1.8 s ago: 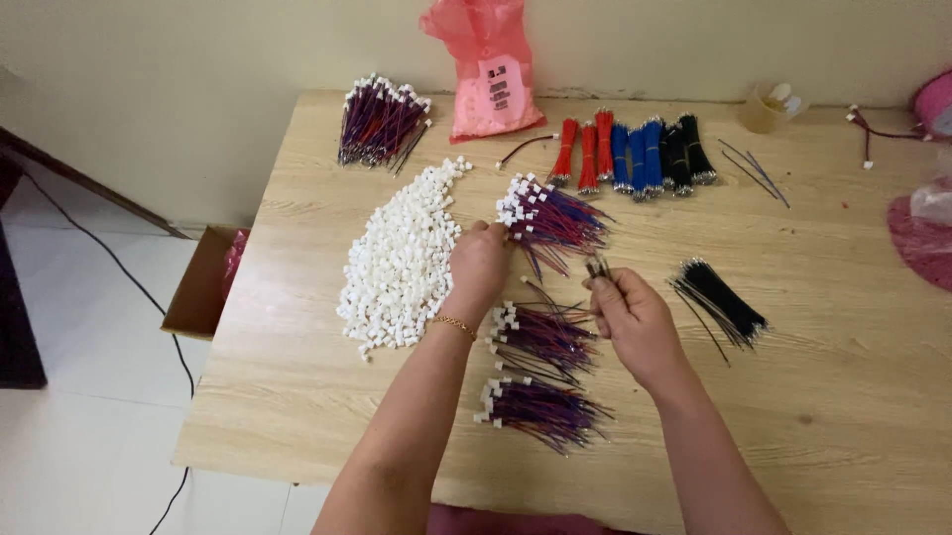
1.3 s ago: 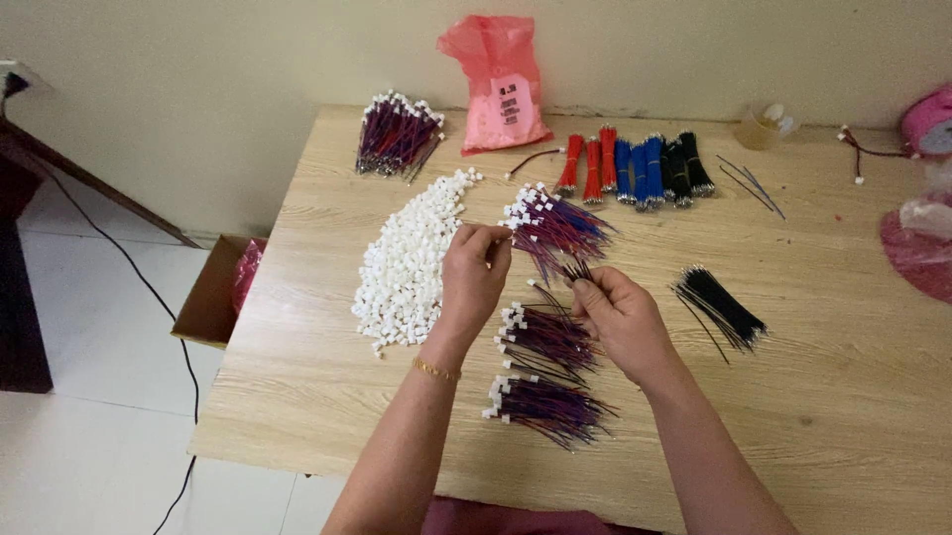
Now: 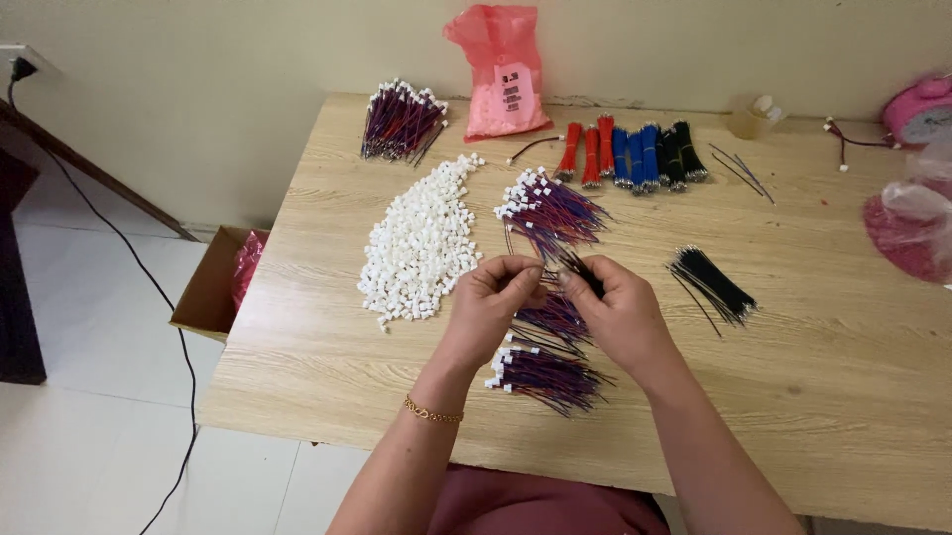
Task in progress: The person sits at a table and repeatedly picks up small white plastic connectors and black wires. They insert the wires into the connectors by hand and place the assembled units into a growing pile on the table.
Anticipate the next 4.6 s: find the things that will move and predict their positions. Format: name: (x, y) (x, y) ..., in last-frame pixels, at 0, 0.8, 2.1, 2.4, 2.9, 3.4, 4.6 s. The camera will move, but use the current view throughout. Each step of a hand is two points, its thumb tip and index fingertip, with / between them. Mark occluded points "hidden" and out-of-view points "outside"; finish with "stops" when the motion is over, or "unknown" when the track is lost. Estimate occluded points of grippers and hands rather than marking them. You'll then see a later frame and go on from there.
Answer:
bunch of black wires: (583, 273) (583, 278) (619, 239) (612, 245) (591, 265) (587, 280) (588, 286)
white connector with colored wires: hidden hidden hidden (503, 204) (542, 253) (539, 281) (550, 292)
left hand: (536, 272)/(541, 267) (536, 277)/(546, 265) (516, 229)/(498, 210) (515, 215)/(508, 193) (530, 254)/(546, 242) (531, 281)/(543, 269) (542, 292)/(549, 282)
right hand: (560, 278)/(559, 278) (568, 282)/(565, 279) (619, 245)/(611, 260) (599, 249)/(597, 255) (566, 273)/(567, 276) (562, 280)/(564, 283) (572, 291)/(575, 290)

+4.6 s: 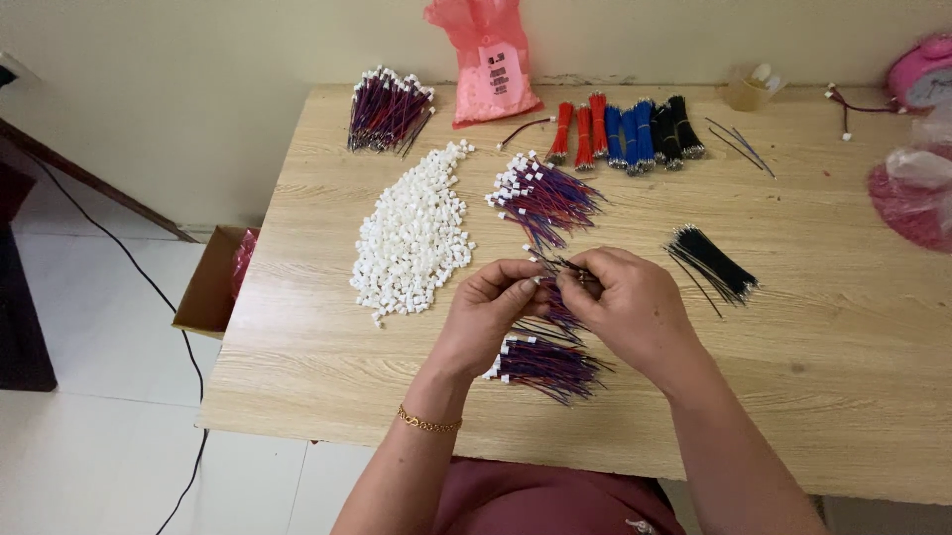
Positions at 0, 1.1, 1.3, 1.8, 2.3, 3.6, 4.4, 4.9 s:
bunch of black wires: (577, 273) (568, 276) (565, 270) (602, 219) (579, 242) (594, 276) (581, 281) (619, 221)
white connector with colored wires: hidden hidden hidden hidden (512, 215) (548, 273) (552, 281) hidden
left hand: (532, 281)/(539, 270) (537, 286)/(546, 276) (536, 284)/(543, 274) (505, 225)/(508, 215) (508, 231)/(509, 233) (536, 273)/(544, 260) (542, 282)/(549, 274) (508, 249)/(509, 239)
right hand: (561, 280)/(564, 278) (554, 280)/(562, 283) (556, 273)/(559, 277) (607, 226)/(597, 235) (580, 244)/(569, 245) (564, 283)/(571, 276) (558, 283)/(565, 284) (607, 226)/(594, 226)

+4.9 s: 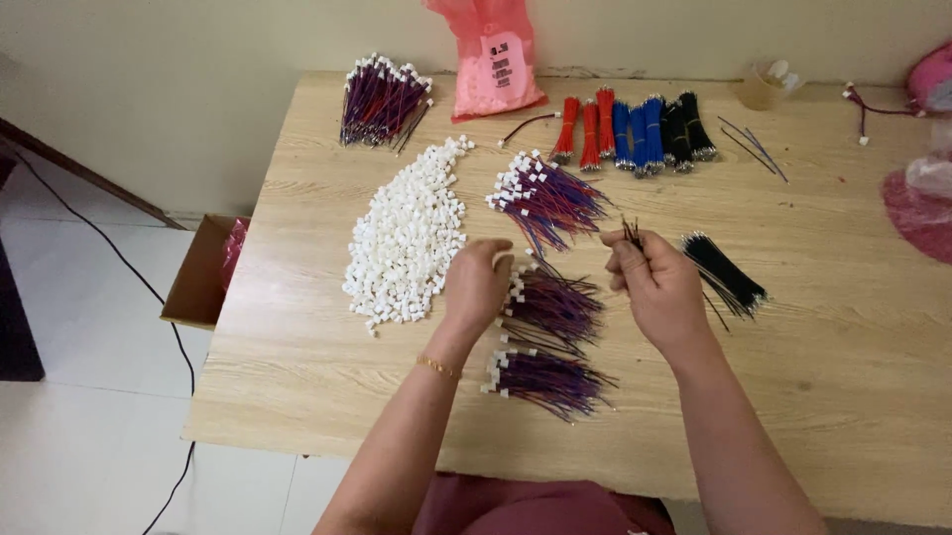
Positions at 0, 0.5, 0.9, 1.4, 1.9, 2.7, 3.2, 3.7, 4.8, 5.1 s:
bunch of black wires: (632, 236) (610, 239) (608, 249) (597, 285) (591, 295) (586, 300) (629, 245) (598, 243) (596, 288) (591, 297)
white connector with colored wires: hidden hidden (529, 220) (541, 274) (545, 283) (553, 287) hidden hidden hidden hidden
white connector with colored wires: hidden hidden hidden hidden hidden hidden hidden (499, 201) (558, 277) (550, 287)
left hand: (510, 257)/(511, 245) (530, 225)/(530, 219) (526, 204)/(532, 197) (530, 271)/(539, 260) (533, 280)/(544, 271) (543, 288)/(554, 281) (505, 275)/(508, 263) (496, 213)/(496, 201) (546, 275)/(549, 267) (532, 285)/(544, 276)
right hand: (620, 242)/(605, 241) (594, 239)/(593, 241) (583, 247)/(583, 247) (567, 287)/(568, 281) (564, 300)/(566, 296) (564, 299)/(568, 302) (619, 242)/(612, 254) (602, 248)/(598, 247) (572, 285)/(568, 278) (565, 291)/(569, 294)

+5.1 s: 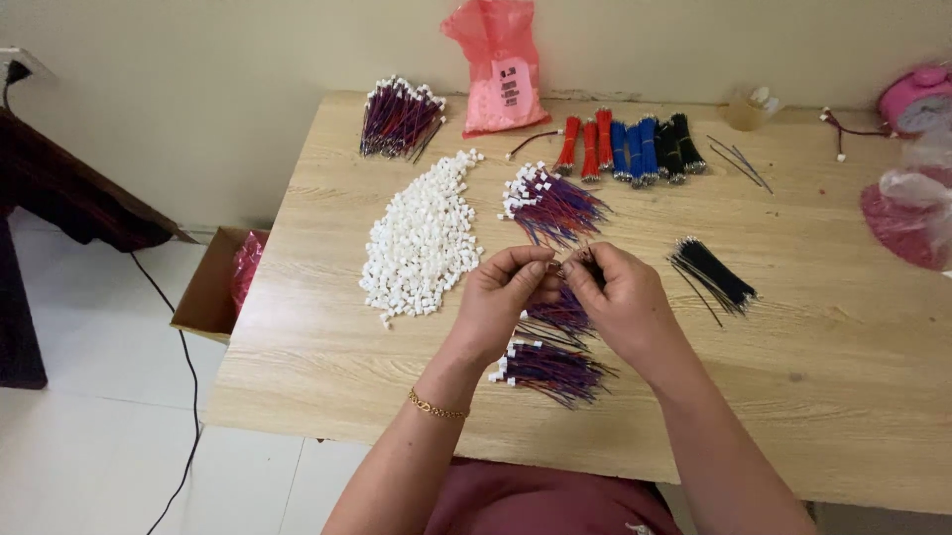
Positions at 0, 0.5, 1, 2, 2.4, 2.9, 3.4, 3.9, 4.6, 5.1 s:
bunch of black wires: (592, 267) (594, 272) (592, 272) (579, 243) (594, 225) (603, 240) (601, 268) (600, 272) (587, 272) (594, 247)
white connector with colored wires: hidden hidden hidden hidden (530, 192) (576, 232) (565, 268) (557, 269) (559, 272) hidden
left hand: (539, 264)/(549, 257) (539, 269)/(548, 259) (541, 270)/(550, 262) (517, 224)/(519, 209) (520, 199)/(525, 195) (567, 234)/(569, 219) (554, 265)/(557, 261) (545, 266)/(552, 254) (549, 269)/(553, 257) (499, 237)/(503, 223)
right hand: (569, 261)/(573, 267) (574, 272)/(575, 270) (573, 271)/(577, 271) (569, 240)/(564, 248) (588, 225)/(582, 231) (587, 236)/(583, 236) (579, 261)/(575, 262) (577, 272)/(578, 275) (570, 270)/(575, 268) (586, 253)/(579, 253)

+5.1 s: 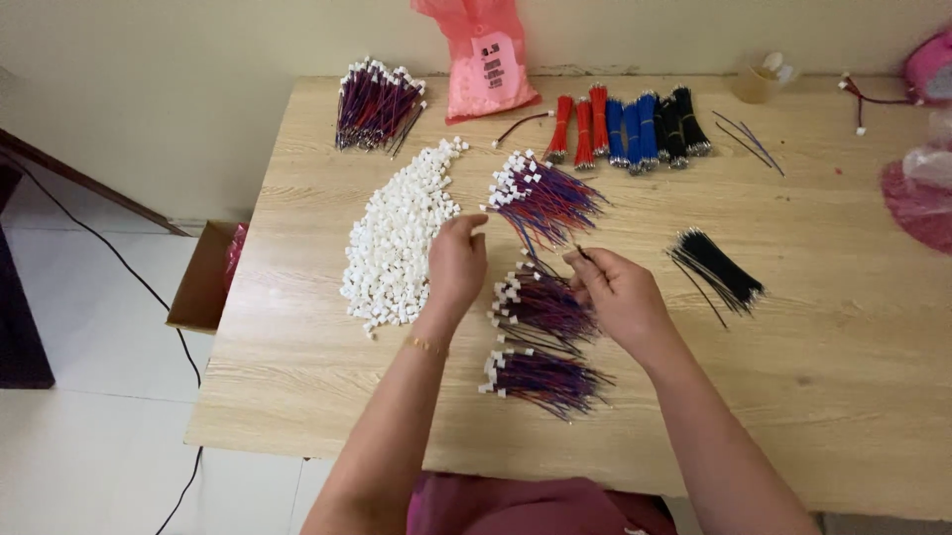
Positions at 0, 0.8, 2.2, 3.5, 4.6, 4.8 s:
bunch of black wires: (585, 256) (569, 247) (584, 292) (576, 288) (575, 240) (582, 267)
white connector with colored wires: hidden (516, 219) (548, 280) (553, 282) hidden hidden
white connector with colored wires: hidden hidden hidden hidden (530, 214) (553, 259)
left hand: (485, 238)/(489, 222) (504, 223)/(511, 216) (537, 279)/(544, 269) (541, 283)/(551, 275) (522, 206)/(526, 197) (544, 260)/(546, 244)
right hand: (576, 263)/(569, 261) (571, 251)/(569, 256) (558, 293)/(556, 290) (556, 291)/(562, 296) (573, 245)/(571, 245) (563, 271)/(559, 271)

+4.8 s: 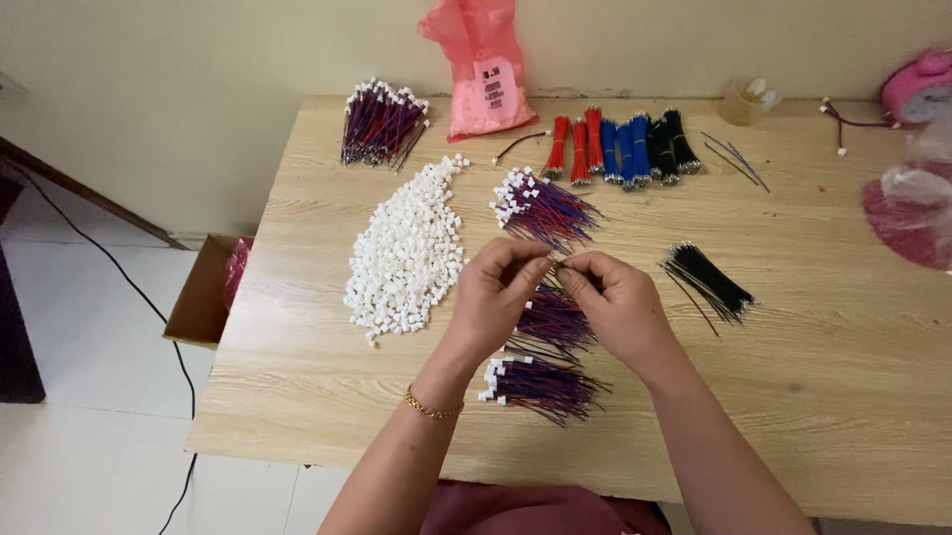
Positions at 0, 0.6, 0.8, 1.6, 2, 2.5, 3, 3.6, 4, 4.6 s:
bunch of black wires: (580, 272) (585, 293) (582, 299) (583, 306) (577, 295) (578, 260) (576, 264) (578, 265) (587, 275) (593, 310)
white connector with colored wires: (553, 263) (540, 286) (542, 287) (556, 288) (552, 287) hidden hidden hidden hidden hidden
white connector with colored wires: hidden hidden hidden hidden hidden hidden hidden (510, 214) (520, 233) (562, 300)
left hand: (545, 264)/(547, 249) (529, 278)/(538, 271) (530, 281)/(539, 274) (545, 290)/(551, 282) (543, 286)/(550, 281) (506, 235)/(500, 226) (506, 225)/(502, 216) (511, 225)/(506, 220) (509, 232)/(518, 227) (551, 298)/(555, 287)
right hand: (562, 275)/(558, 275) (560, 298)/(561, 291) (554, 304)/(557, 299) (560, 301)/(565, 299) (550, 297)/(555, 298) (572, 263)/(568, 265) (567, 266)/(569, 269) (577, 271)/(574, 269) (583, 280)/(577, 279) (573, 312)/(573, 310)

